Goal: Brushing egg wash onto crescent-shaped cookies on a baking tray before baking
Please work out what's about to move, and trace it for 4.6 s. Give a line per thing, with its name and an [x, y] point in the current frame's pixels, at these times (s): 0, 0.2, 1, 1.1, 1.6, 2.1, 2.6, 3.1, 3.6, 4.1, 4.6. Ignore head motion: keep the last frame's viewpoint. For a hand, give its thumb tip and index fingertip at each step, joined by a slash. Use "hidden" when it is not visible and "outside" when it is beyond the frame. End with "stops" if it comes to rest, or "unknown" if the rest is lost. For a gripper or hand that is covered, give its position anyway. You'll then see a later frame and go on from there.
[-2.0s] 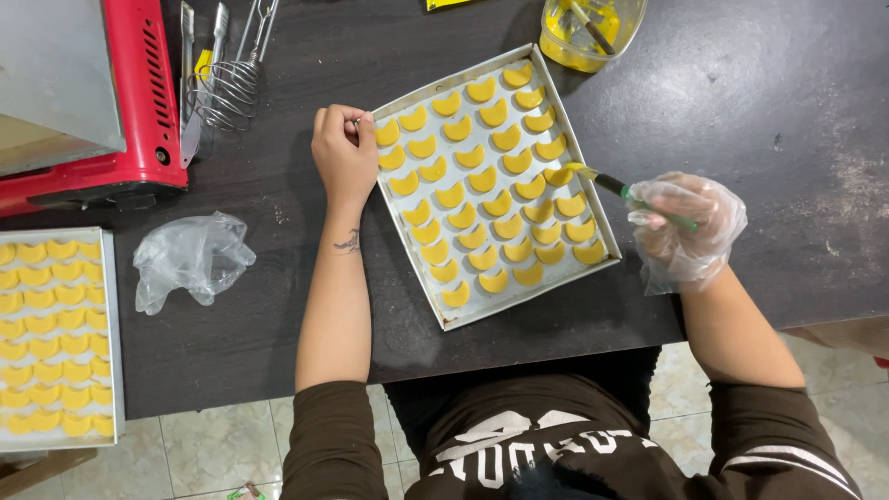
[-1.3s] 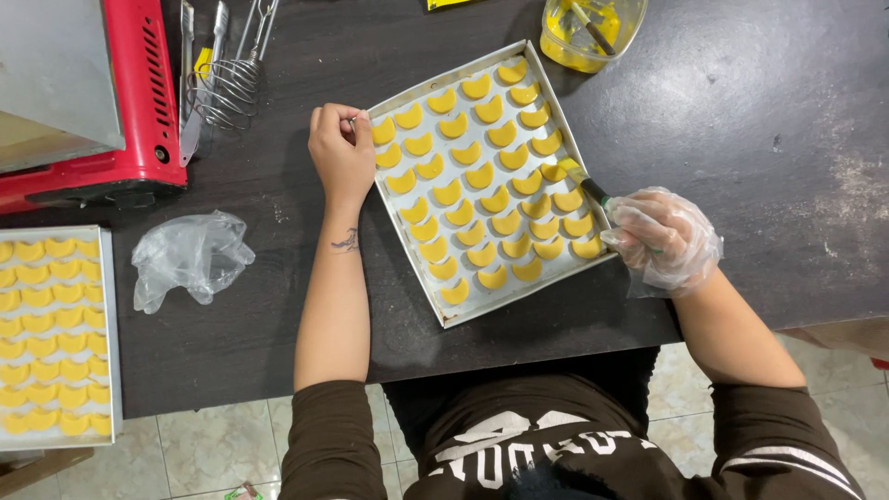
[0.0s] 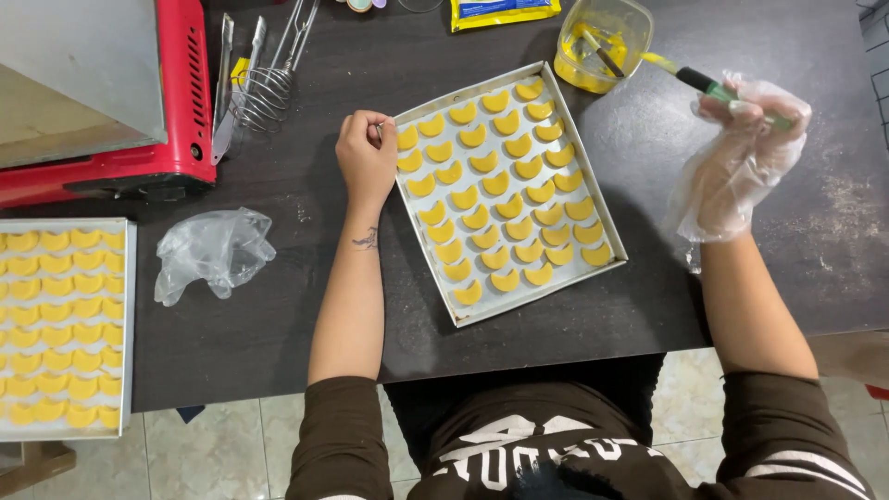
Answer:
green-handled pastry brush: [715, 89] [676, 55] [687, 16] [693, 16] [694, 21] [685, 26] [682, 60] [654, 143] [635, 155] [634, 154] [641, 152]
metal baking tray of crescent cookies: [503, 194] [504, 194] [503, 195] [502, 194] [503, 193] [503, 193] [497, 186] [489, 178] stops
left hand: [386, 123]/[386, 130] [385, 124]/[388, 131] [386, 123]/[388, 131] [386, 124]/[387, 131] [385, 123]/[385, 133] [386, 122]/[386, 131] [376, 120]/[378, 123] [365, 120]/[368, 122] [365, 121]/[360, 111] stops
right hand: [779, 120]/[751, 105] [719, 55]/[691, 67] [740, 3]/[729, 11] [751, 4]/[738, 14] [763, 21]/[739, 35] [751, 16]/[730, 26] [725, 62]/[723, 63] [709, 114]/[693, 129] [693, 116]/[677, 133] [695, 115]/[677, 132] [701, 116]/[684, 133]

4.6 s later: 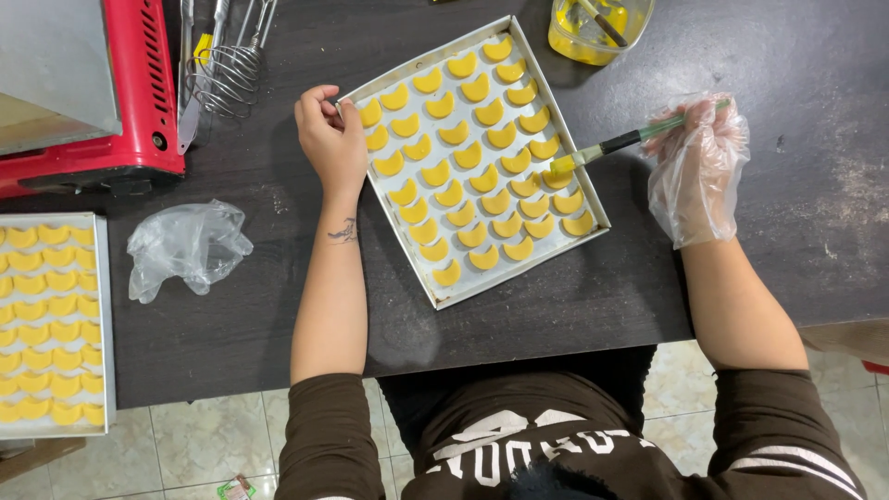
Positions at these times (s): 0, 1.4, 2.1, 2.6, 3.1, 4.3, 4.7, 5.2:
green-handled pastry brush: [639, 135] [646, 139] [675, 134] [648, 150] [679, 135] [602, 161] [594, 160] [592, 163]
right hand: [705, 95]/[686, 113] [714, 102]/[690, 123] [757, 109]/[729, 124] [716, 123]/[690, 138] [761, 116]/[733, 128] [660, 141]/[650, 159] [651, 136]/[641, 156] [648, 136]/[636, 155]

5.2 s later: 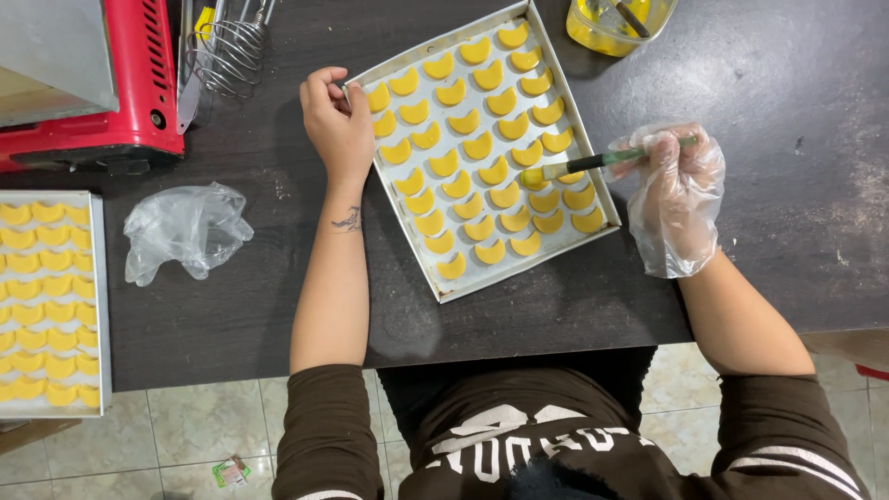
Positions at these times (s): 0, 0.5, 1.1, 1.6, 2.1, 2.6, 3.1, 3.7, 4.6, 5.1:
green-handled pastry brush: [608, 158] [629, 154] [636, 145] [644, 142] [669, 141] [655, 146] [646, 149] [677, 144] [656, 174] [656, 186]
right hand: [669, 133]/[655, 152] [693, 125]/[674, 147] [708, 120]/[685, 136] [716, 117]/[694, 136] [750, 114]/[720, 130] [734, 117]/[704, 136] [724, 119]/[690, 140] [756, 118]/[719, 137] [669, 166]/[662, 204] [715, 197]/[675, 188]

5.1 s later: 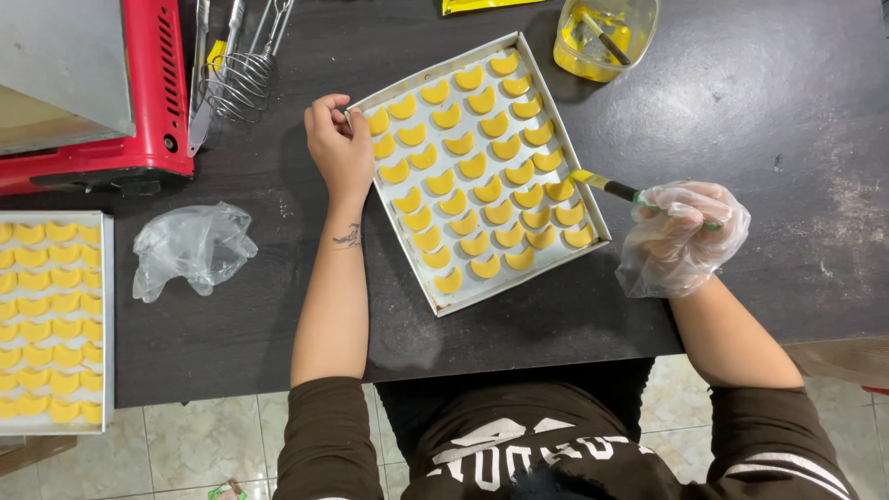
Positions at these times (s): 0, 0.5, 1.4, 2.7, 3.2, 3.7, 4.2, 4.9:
green-handled pastry brush: [643, 199] [640, 179] [608, 210] [559, 217] [550, 223] [552, 225] [556, 226] [570, 219]
right hand: [697, 208]/[661, 200] [691, 202]/[697, 201] [613, 230]/[621, 230] [607, 221]/[589, 228] [597, 235]/[589, 228] [587, 226]/[573, 234] [602, 236]/[595, 236] [608, 223]/[604, 236]

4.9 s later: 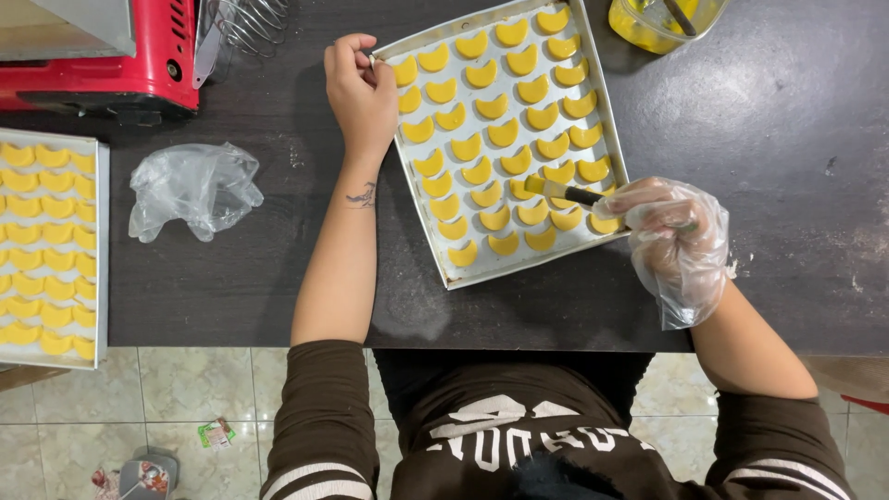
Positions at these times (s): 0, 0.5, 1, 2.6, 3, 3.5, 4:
green-handled pastry brush: [608, 203] [600, 203] [605, 202] [598, 207] [573, 212] [594, 208] [597, 207]
left hand: [375, 65]/[375, 48] [375, 67]/[375, 48] [375, 67]/[376, 48] [382, 70]/[386, 62] stops
right hand: [651, 211]/[644, 226] [645, 213]/[639, 225] [653, 217]/[643, 225] [645, 214]/[644, 226] [626, 222]/[619, 229] [644, 217]/[643, 226] [637, 240]/[632, 234]

